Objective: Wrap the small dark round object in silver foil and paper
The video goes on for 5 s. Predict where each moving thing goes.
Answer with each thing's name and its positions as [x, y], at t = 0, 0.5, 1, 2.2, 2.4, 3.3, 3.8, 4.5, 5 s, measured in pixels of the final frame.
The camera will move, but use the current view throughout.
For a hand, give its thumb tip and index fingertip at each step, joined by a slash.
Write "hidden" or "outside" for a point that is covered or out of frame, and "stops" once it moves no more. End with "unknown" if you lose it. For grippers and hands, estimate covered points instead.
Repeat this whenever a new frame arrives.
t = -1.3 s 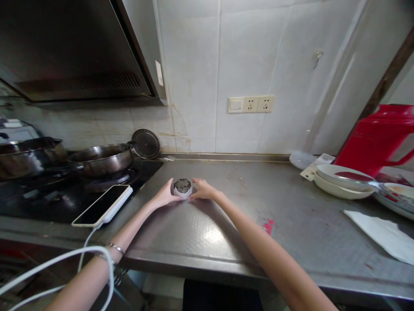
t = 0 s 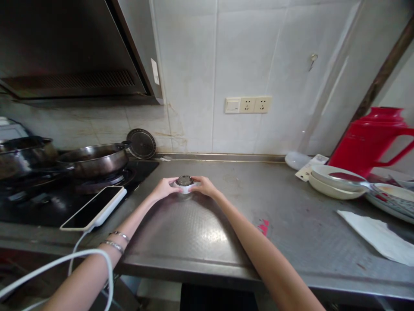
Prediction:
small dark glass cup: [184, 183] [228, 182] [233, 188] [233, 192] stops
small white paper wipe: [184, 189] [228, 188] [232, 196] [233, 199] [234, 198] [234, 184] [234, 182] [233, 181] [234, 178]
left hand: [182, 191]/[182, 179] [225, 190]/[223, 177] [230, 196]/[229, 184] [232, 201]/[230, 189] [231, 200]/[229, 188] [234, 186]/[233, 183] [233, 180]/[234, 185] [233, 183]/[232, 183] [227, 178]/[227, 179]
right hand: [188, 191]/[187, 179] [232, 189]/[229, 177] [238, 196]/[235, 184] [239, 200]/[235, 187] [241, 199]/[241, 194] [238, 185]/[241, 187] [236, 183]/[236, 181] [235, 183]/[234, 184] [239, 176]/[236, 180]

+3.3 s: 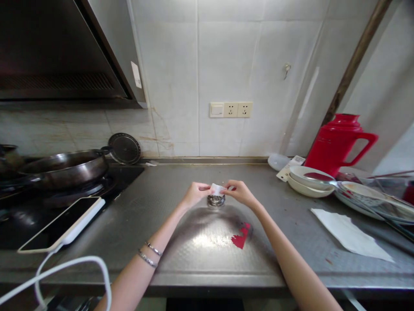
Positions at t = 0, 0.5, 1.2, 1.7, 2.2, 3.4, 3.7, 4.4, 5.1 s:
small white paper wipe: [217, 189] [216, 188] [215, 187] [216, 184] [220, 194] [222, 200] [223, 200] [224, 200] [218, 193]
left hand: [215, 192]/[215, 189] [214, 186]/[216, 191] [215, 189]/[215, 188] [210, 184]/[211, 184] [223, 210]/[212, 184] [220, 207]/[215, 190] stops
right hand: [220, 191]/[223, 192] [218, 189]/[218, 186] [217, 188]/[217, 189] [220, 182]/[219, 185] [224, 196]/[219, 200] [225, 201]/[216, 201] unknown

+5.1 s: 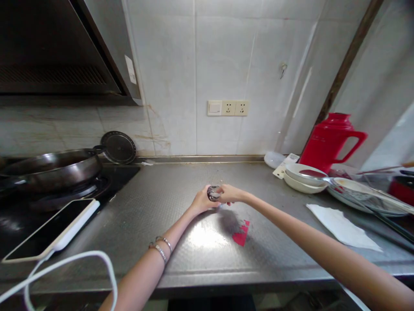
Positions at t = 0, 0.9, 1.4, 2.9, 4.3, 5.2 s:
small white paper wipe: [218, 192] [222, 199] hidden [215, 195] [212, 190] [219, 194]
left hand: [220, 205]/[215, 189] [220, 205]/[215, 188] [220, 204]/[215, 189] [213, 204]/[209, 181] [214, 203]/[212, 194] [218, 204]/[212, 190]
right hand: [220, 201]/[220, 203] [227, 196]/[224, 198] [219, 204]/[218, 205] [220, 200]/[220, 203] [211, 199]/[210, 197] [223, 198]/[220, 199]

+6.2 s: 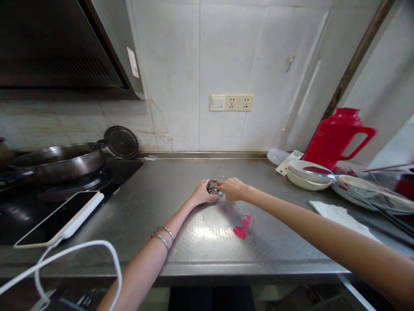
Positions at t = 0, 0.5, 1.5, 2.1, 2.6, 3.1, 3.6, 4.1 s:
small white paper wipe: [221, 194] [210, 185] [213, 185] [214, 185] [217, 182] [219, 195] [211, 182] [211, 184]
right hand: [226, 196]/[220, 194] [215, 194]/[212, 194] [220, 197]/[217, 197] [228, 187]/[214, 188] [230, 187]/[221, 186] [221, 195]/[221, 193] [211, 191]/[211, 194] [215, 191]/[214, 194]

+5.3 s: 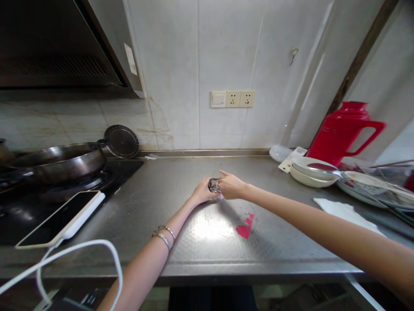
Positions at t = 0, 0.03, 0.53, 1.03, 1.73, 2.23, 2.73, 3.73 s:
small white paper wipe: [219, 194] [219, 193] [209, 180] [211, 182] [214, 184] [216, 184] [215, 184] [220, 190]
right hand: [222, 193]/[222, 192] [221, 193]/[221, 193] [212, 190]/[211, 191] [210, 186]/[210, 189] [213, 185]/[209, 173] [218, 183]/[221, 176] [215, 180]/[215, 171] [224, 193]/[221, 194]

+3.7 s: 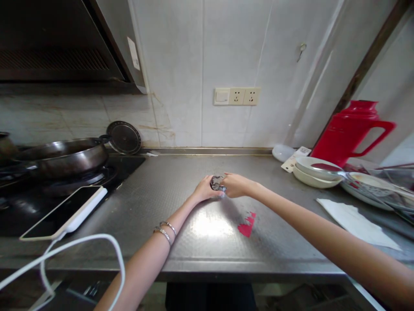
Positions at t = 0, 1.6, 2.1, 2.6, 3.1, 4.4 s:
small white paper wipe: [222, 188] hidden hidden [221, 171] [231, 171] [228, 172]
left hand: [222, 194]/[218, 180] [223, 194]/[217, 179] [222, 194]/[217, 181] [222, 194]/[218, 180] [223, 193]/[217, 178] [217, 173]/[215, 168]

